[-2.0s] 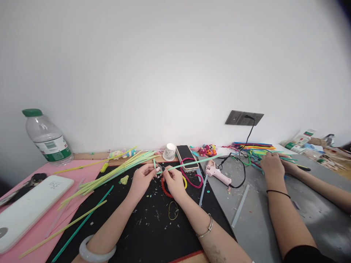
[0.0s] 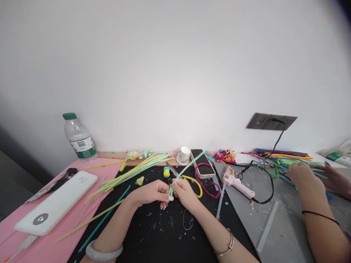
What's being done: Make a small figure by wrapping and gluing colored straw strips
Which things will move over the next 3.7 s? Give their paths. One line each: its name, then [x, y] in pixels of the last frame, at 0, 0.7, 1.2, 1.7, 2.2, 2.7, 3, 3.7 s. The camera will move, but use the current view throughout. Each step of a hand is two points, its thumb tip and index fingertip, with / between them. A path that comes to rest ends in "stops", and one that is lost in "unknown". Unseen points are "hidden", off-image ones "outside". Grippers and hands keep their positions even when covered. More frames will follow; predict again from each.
light green pipe cleaner strip: [185, 169] [197, 168] [202, 170] [206, 172] [204, 172] [205, 174] [204, 174] [208, 181]
left hand: [174, 200]/[166, 203] [176, 184]/[173, 185] [171, 182]/[172, 184] [173, 184]/[173, 185] [171, 182]/[173, 185] [174, 183]/[176, 181] [172, 181]/[177, 179] [172, 178]/[173, 172]
right hand: [171, 181]/[176, 193] [182, 172]/[184, 182] [180, 173]/[183, 184] [180, 172]/[183, 183] [180, 174]/[183, 185] [181, 174]/[183, 185] [181, 173]/[181, 185] [180, 174]/[178, 183]

